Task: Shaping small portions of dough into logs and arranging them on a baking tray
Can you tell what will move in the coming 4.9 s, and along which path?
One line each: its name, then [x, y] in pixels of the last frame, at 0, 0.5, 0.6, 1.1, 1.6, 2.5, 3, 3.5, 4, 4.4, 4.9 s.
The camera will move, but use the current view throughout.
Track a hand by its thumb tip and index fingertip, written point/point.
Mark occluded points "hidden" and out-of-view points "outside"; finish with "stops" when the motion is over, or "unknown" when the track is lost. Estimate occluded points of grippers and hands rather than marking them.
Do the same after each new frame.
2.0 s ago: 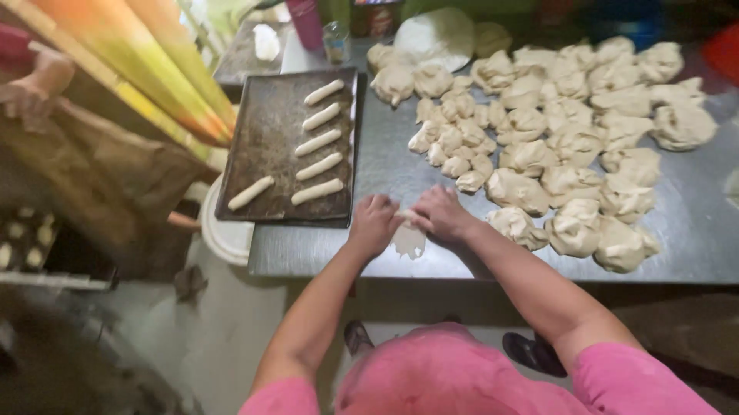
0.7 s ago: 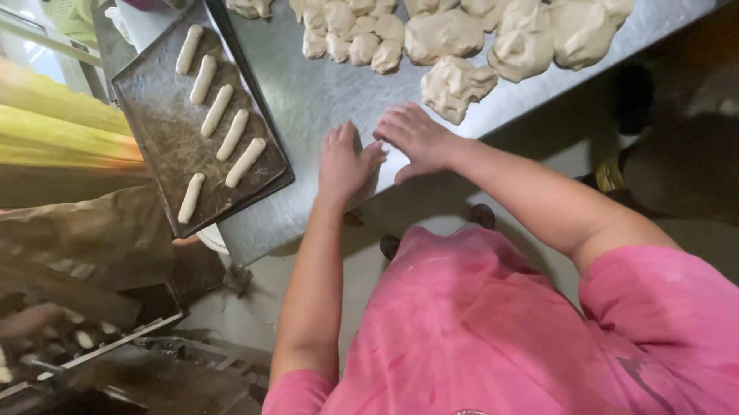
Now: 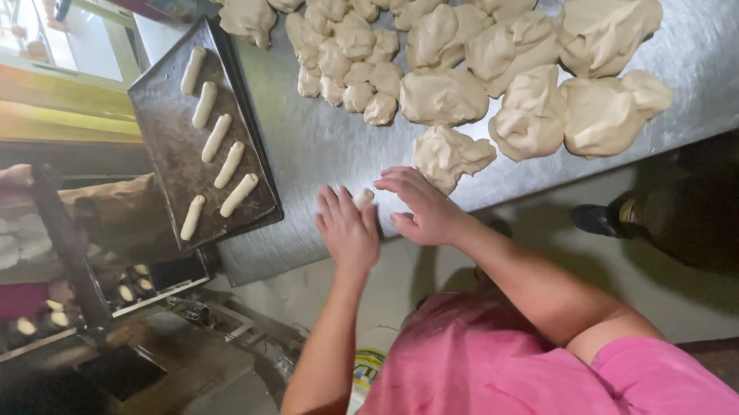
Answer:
small dough piece: [358, 198] [310, 165] [316, 160] [149, 178] [177, 180] [175, 191] stops
small dough piece: hidden hidden hidden hidden hidden [344, 182] [330, 184] [336, 201] [334, 198] [333, 188] [328, 174]
left hand: [371, 206]/[340, 188] [297, 152]/[301, 159] [331, 169]/[317, 160] [173, 176]/[152, 158] [194, 195]/[179, 177] [351, 196]/[345, 180] [356, 203]/[331, 178] [371, 243]/[360, 224] [362, 244]/[347, 222] [369, 225]/[348, 200] [348, 205]/[328, 173]
right hand: [394, 212]/[377, 185] [392, 216]/[375, 195] [392, 216]/[375, 195] [385, 206]/[379, 178] [371, 207]/[372, 180] [361, 216]/[357, 173] [350, 206]/[339, 184] [370, 247]/[359, 228] [359, 245]/[350, 223] [367, 241]/[361, 211] [330, 209]/[331, 170]

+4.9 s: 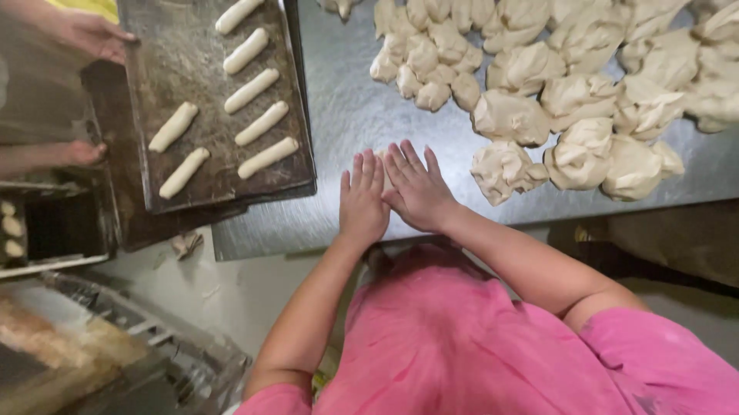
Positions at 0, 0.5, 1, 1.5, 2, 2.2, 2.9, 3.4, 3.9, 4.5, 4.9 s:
small dough piece: [382, 161] [388, 198] [392, 193] [389, 191] [394, 196] [398, 204] [418, 194] [413, 182] [392, 155] [173, 72] [178, 91]
left hand: [389, 197]/[380, 161] [395, 180]/[379, 175] [389, 189]/[371, 165] [395, 189]/[381, 181] [396, 201]/[384, 191] [398, 214]/[390, 193] [420, 171]/[404, 143] [422, 164]/[376, 125] [396, 172]/[395, 151] [179, 83]/[168, 67] [180, 117]/[142, 71]
right hand: [381, 195]/[387, 158] [383, 188]/[401, 178] [392, 196]/[398, 171] [390, 195]/[396, 180] [392, 201]/[405, 185] [397, 214]/[408, 194] [465, 240]/[452, 199] [472, 237]/[458, 202] [441, 234]/[439, 202] [421, 215]/[440, 182] [416, 213]/[438, 184]

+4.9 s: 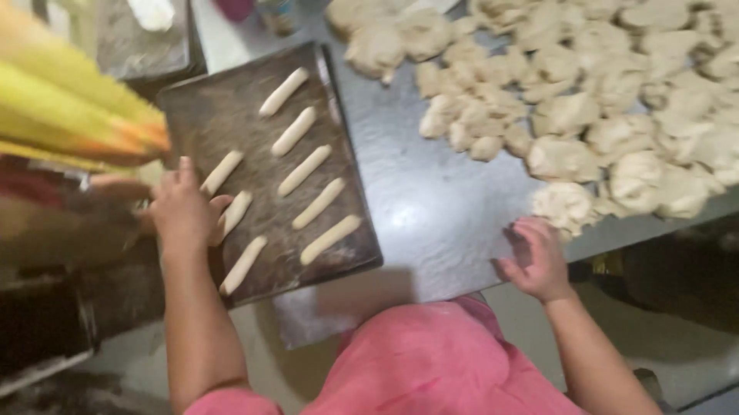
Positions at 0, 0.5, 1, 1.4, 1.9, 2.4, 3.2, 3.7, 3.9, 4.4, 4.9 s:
small dough piece: hidden [445, 105] [441, 216] [451, 231] [454, 222] [471, 244] [469, 254] [469, 255] [464, 243] [464, 246] [471, 261]
left hand: [227, 201]/[185, 160] [449, 116]/[452, 87] [449, 216]/[432, 209] [457, 252]/[453, 233] [462, 227]/[457, 224] [475, 266]/[470, 243] [480, 290]/[473, 273] [468, 304]/[462, 283] [460, 258]/[430, 235] [451, 219]/[441, 200] [468, 252]/[454, 249]
right hand: [498, 258]/[515, 227] [531, 271]/[526, 240] [509, 262]/[502, 233] [453, 251]/[455, 211] [493, 228]/[492, 201] [475, 261]/[468, 228] [489, 298]/[486, 278] [490, 305]/[483, 289] [480, 247]/[485, 212] [455, 225]/[444, 193] [471, 258]/[484, 244]

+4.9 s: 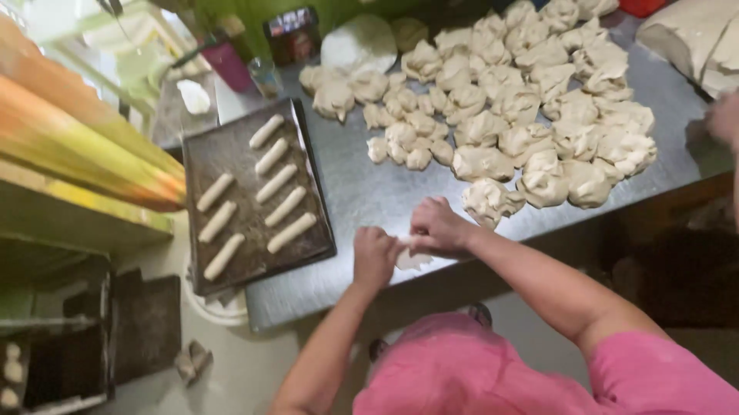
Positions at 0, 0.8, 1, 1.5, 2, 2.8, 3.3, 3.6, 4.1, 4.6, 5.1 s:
small dough piece: [409, 251] [415, 253] [425, 254] [400, 220] [402, 224] [364, 222] [213, 167] [209, 163] [202, 169] stops
small dough piece: [378, 149] [378, 149] [378, 149] [378, 149] [378, 149] [378, 149] [378, 149] [378, 149] [367, 138] [396, 203] [394, 204]
left hand: [406, 244]/[396, 243] [420, 263]/[410, 241] [433, 251]/[413, 228] [402, 179]/[369, 159] [404, 189]/[371, 168] [364, 212]/[366, 221] [216, 170]/[199, 155] [217, 172]/[189, 148] [367, 130]/[362, 126] [408, 233]/[403, 208] [407, 235]/[405, 220]
right hand: [405, 246]/[417, 236] [418, 266]/[418, 238] [436, 242]/[435, 228] [459, 219]/[451, 207] [453, 227]/[444, 212] [436, 237]/[440, 223] [428, 235]/[440, 216] [422, 233]/[433, 210] [437, 245]/[435, 222] [402, 232]/[401, 203] [405, 227]/[399, 214]

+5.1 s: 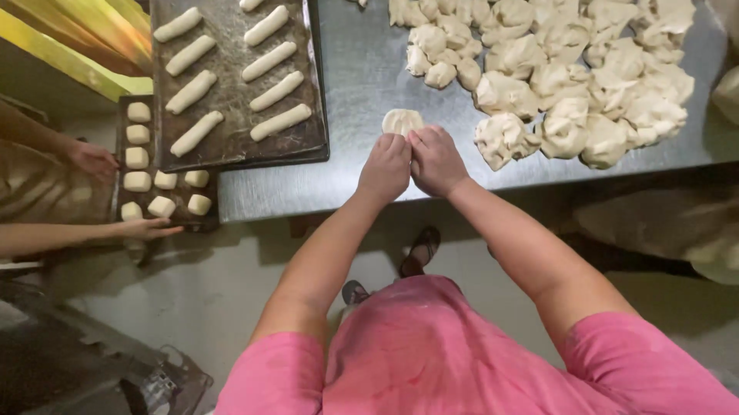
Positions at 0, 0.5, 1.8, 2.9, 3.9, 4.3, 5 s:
small dough piece: [402, 123] [403, 140] [403, 151] [395, 160] [420, 144] [400, 120] [402, 124]
left hand: [408, 161]/[410, 145] [406, 199]/[403, 180] [402, 131]/[391, 119] [401, 170]/[389, 157] [424, 128]/[397, 106] [406, 57]/[371, 13] [403, 125]/[396, 118]
right hand: [408, 152]/[405, 136] [424, 192]/[427, 183] [399, 132]/[412, 120] [401, 168]/[413, 151] [453, 152]/[446, 128] [453, 155]/[448, 131] [444, 154]/[444, 131]

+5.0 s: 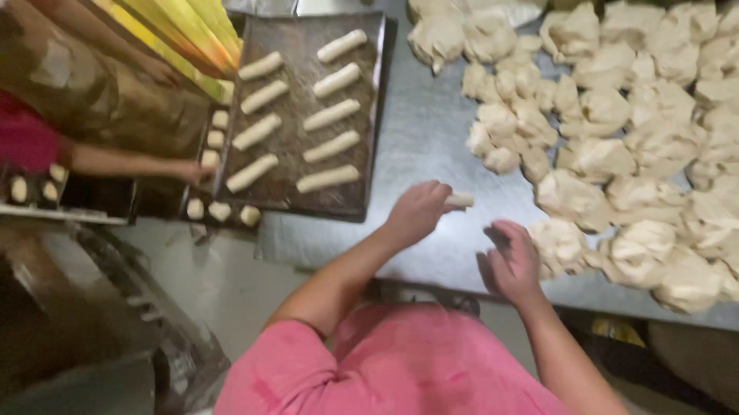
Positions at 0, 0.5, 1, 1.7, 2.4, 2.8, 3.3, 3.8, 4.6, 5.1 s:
small dough piece: [260, 66] [266, 66] [272, 67] [280, 58] [271, 68] [271, 68] [271, 68] [271, 68] [275, 60] [260, 67]
small dough piece: [455, 201] [261, 3] [269, 34] stops
dough log: [342, 45] [342, 45] [342, 45] [342, 45] [354, 38] [355, 34] [341, 34] [329, 36] stops
left hand: [455, 205]/[449, 195] [265, 11]/outside [266, 62]/[259, 58] [275, 54]/[268, 36] [363, 47]/[349, 43] [366, 41]/[355, 31] [321, 48]/[350, 24] [346, 83]/[336, 72] [270, 66]/[265, 67] [240, 88]/[231, 58]
right hand: [491, 248]/[497, 224] [471, 239]/[494, 213] [469, 238]/[496, 215] [469, 237]/[497, 213] [470, 236]/[495, 211] [468, 233]/[496, 212] [472, 232]/[498, 211] [472, 230]/[497, 210] [470, 233]/[496, 212] [469, 222]/[494, 209]

